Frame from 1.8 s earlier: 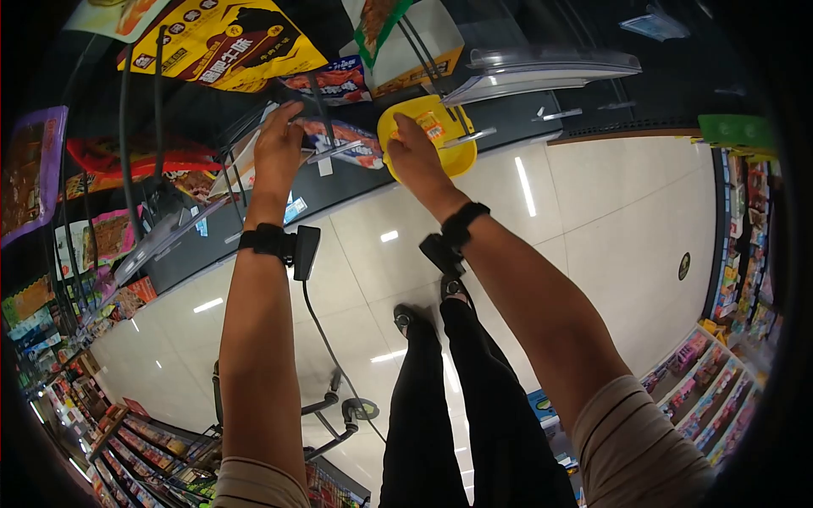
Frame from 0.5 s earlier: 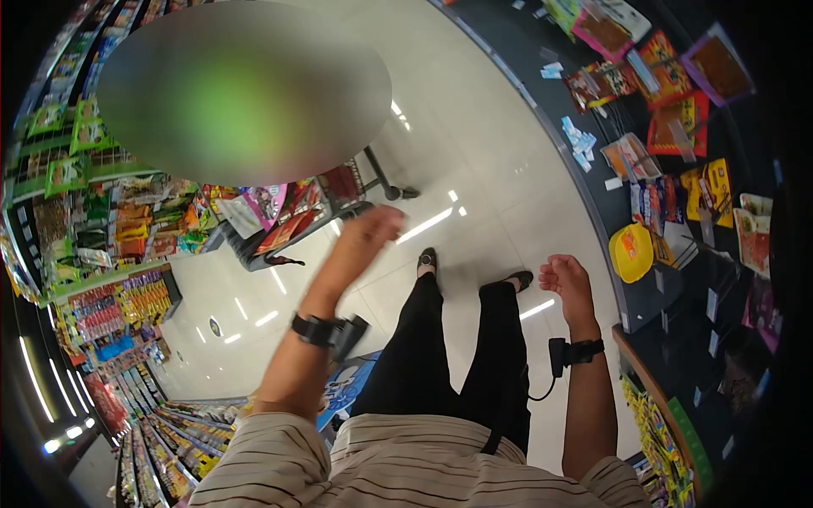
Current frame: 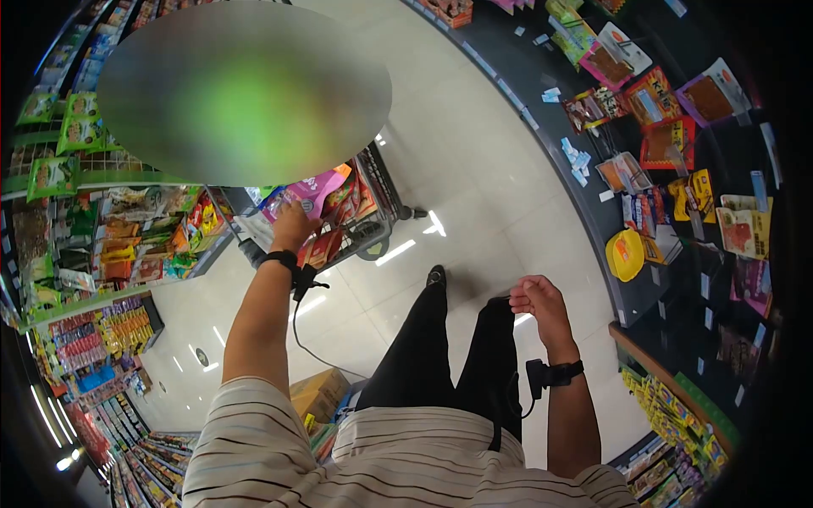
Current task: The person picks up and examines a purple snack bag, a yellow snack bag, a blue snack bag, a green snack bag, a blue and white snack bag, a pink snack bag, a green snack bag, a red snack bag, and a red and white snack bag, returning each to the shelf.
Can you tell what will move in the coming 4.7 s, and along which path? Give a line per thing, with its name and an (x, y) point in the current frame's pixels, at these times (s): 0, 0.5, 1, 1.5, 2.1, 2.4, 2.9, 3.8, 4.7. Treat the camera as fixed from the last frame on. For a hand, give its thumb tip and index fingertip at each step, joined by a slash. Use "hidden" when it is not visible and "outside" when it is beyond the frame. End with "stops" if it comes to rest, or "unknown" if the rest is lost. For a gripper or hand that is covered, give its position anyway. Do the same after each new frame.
purple melon seed bag: (309, 193) (299, 186) (502, 387) hidden outside outside outside outside (689, 464)
left hand: (318, 222)/(298, 206) (300, 205)/(295, 200) (423, 352)/(422, 335) (628, 482)/(652, 462) (626, 501)/(638, 480) (622, 500)/(631, 483) outside/(626, 492) outside/(622, 490) (685, 414)/(686, 402)
right hand: (530, 283)/(522, 284) (519, 290)/(510, 290) (505, 388)/(521, 301) (666, 476)/(682, 443) (638, 499)/(651, 475) (632, 504)/(646, 478) outside/(640, 487) (619, 507)/(636, 487) (686, 439)/(690, 425)

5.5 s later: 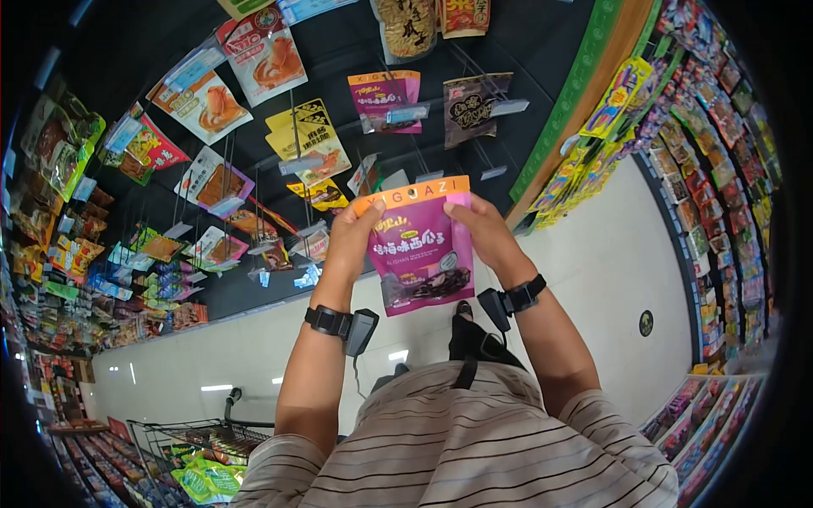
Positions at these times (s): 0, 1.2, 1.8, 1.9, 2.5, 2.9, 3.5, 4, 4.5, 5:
purple melon seed bag: (420, 248) (391, 160) (399, 152) (401, 152) (402, 149) (399, 129) (394, 119) stops
left hand: (380, 203)/(387, 201) (380, 117)/(383, 123) (379, 109)/(383, 115) (380, 108)/(384, 113) (378, 110)/(382, 114) (372, 101)/(378, 104) (364, 107)/(351, 106) (364, 336)/(354, 342) (335, 459)/(342, 456) (289, 501)/(295, 498)
right hand: (450, 206)/(440, 198) (428, 93)/(417, 99) (416, 95)/(411, 103) (417, 95)/(412, 102) (421, 96)/(413, 101) (425, 77)/(418, 80) (452, 118)/(441, 125) (422, 209)/(418, 218) (339, 312)/(341, 317) (255, 413)/(260, 415)

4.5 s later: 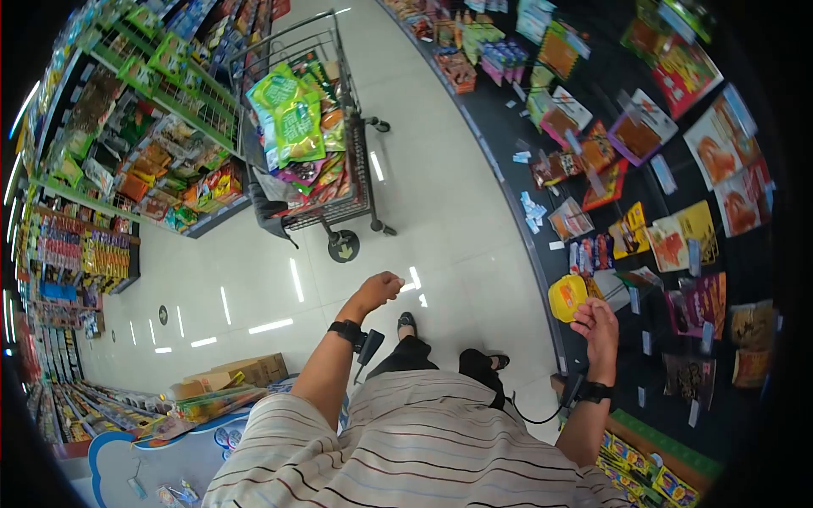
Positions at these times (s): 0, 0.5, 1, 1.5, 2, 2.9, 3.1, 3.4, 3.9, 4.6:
green plum snack bag: (299, 130) (299, 130) (295, 123) (303, 137) (306, 136) (326, 60) (403, 56) (457, 47) (469, 28) (470, 13)
left hand: (403, 282)/(399, 285) (312, 217)/(315, 223) (281, 161)/(280, 165) (293, 147)/(290, 149) (293, 146)/(289, 148) (296, 63)/(299, 57) (365, 50)/(369, 46) (424, 22)/(425, 20) outside outside
right hand: (597, 301)/(588, 300) (486, 204)/(478, 207) (467, 155)/(462, 161) (459, 140)/(455, 146) (440, 127)/(437, 133) (395, 34)/(394, 42) (439, 5)/(430, 11) (483, 8)/(477, 13) outside outside

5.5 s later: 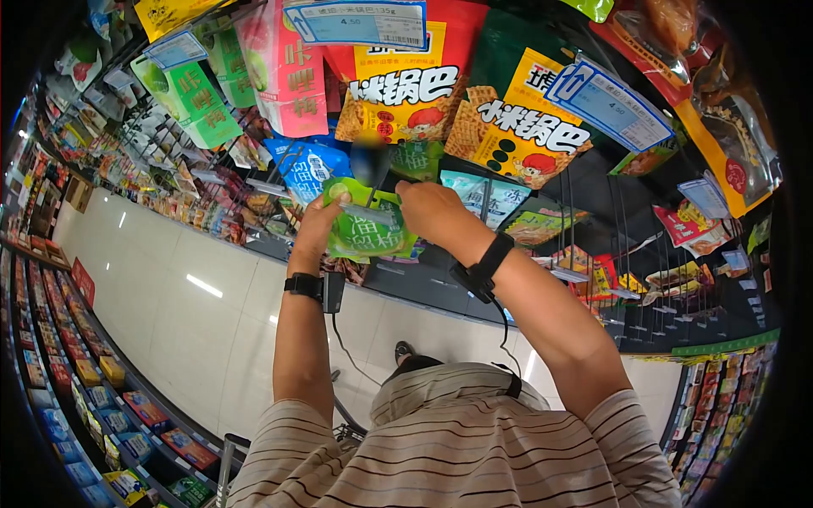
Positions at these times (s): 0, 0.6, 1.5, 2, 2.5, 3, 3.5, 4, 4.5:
green plum snack bag: (368, 221) (378, 205) (389, 177) (399, 199) stops
clear bag of orange snack with red lettering: (391, 496) (391, 496) (391, 496) (391, 496) (391, 496) (391, 496) (391, 496) (386, 494) outside
left hand: (345, 194)/(352, 193) (341, 185)/(340, 176) (336, 198)/(371, 194) (404, 424)/(412, 411) outside (358, 491)/(349, 490) (392, 505)/(392, 505) (390, 504)/(395, 499) outside
right hand: (414, 207)/(408, 200) (420, 184)/(416, 183) (416, 210)/(411, 195) (479, 393)/(468, 392) (506, 420)/(498, 423) (525, 433)/(519, 433) (518, 446)/(513, 445) (536, 443)/(529, 442) (553, 451)/(546, 449)

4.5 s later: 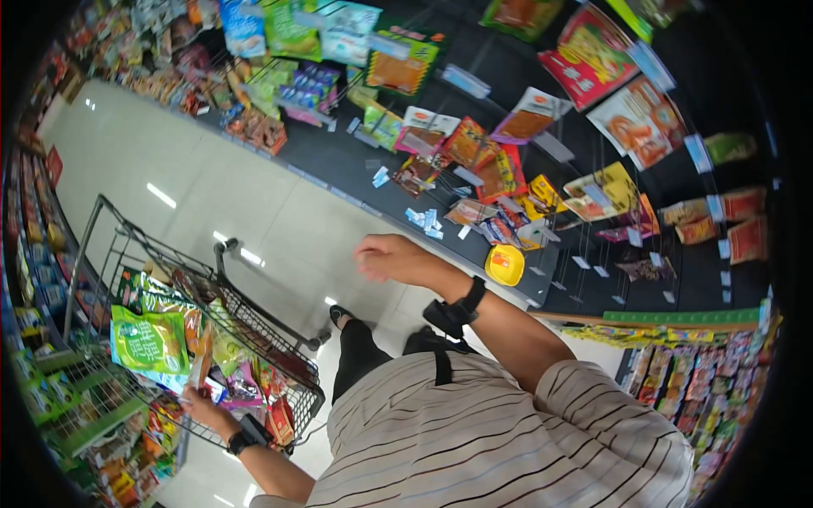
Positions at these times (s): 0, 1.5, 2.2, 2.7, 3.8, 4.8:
clear bag of orange snack with red lettering: (201, 359) (587, 345) (558, 346) (549, 345) (461, 263) (465, 228)
left hand: (187, 386)/(193, 385) (585, 330)/(580, 326) (556, 322)/(552, 324) (551, 327)/(547, 327) (460, 245)/(458, 247) (465, 218)/(464, 218)
right hand: (363, 258)/(358, 261) (615, 333)/(608, 331) (589, 330)/(581, 328) (576, 334)/(568, 331) (480, 255)/(477, 255) (487, 229)/(484, 228)

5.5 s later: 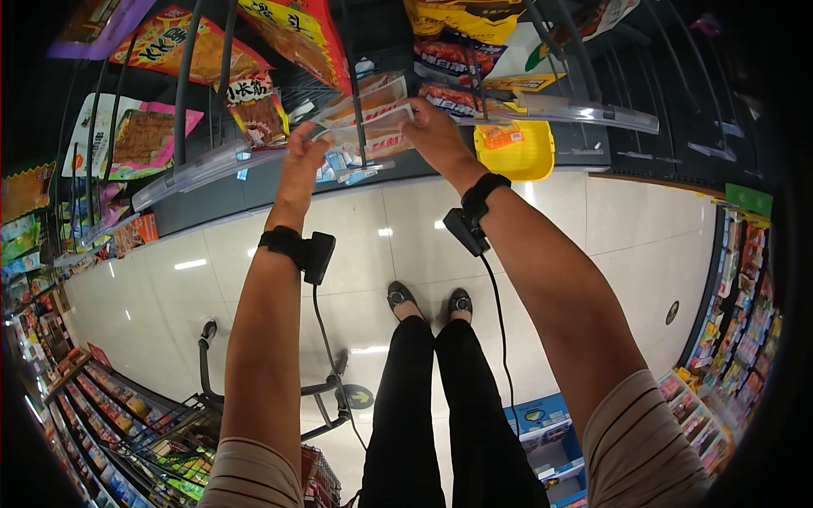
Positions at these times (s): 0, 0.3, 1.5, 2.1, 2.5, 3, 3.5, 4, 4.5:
red and white snack bag: hidden hidden hidden hidden (280, 476) (280, 476) (267, 484) outside hidden
left hand: (328, 137)/(321, 124) (322, 124)/(319, 113) (292, 193)/(294, 180) outside outside (296, 496)/(307, 490) (284, 497)/(291, 492) outside unknown
right hand: (402, 122)/(402, 107) (401, 115)/(409, 79) (462, 212)/(454, 200) (431, 449)/(436, 437) outside outside outside outside unknown

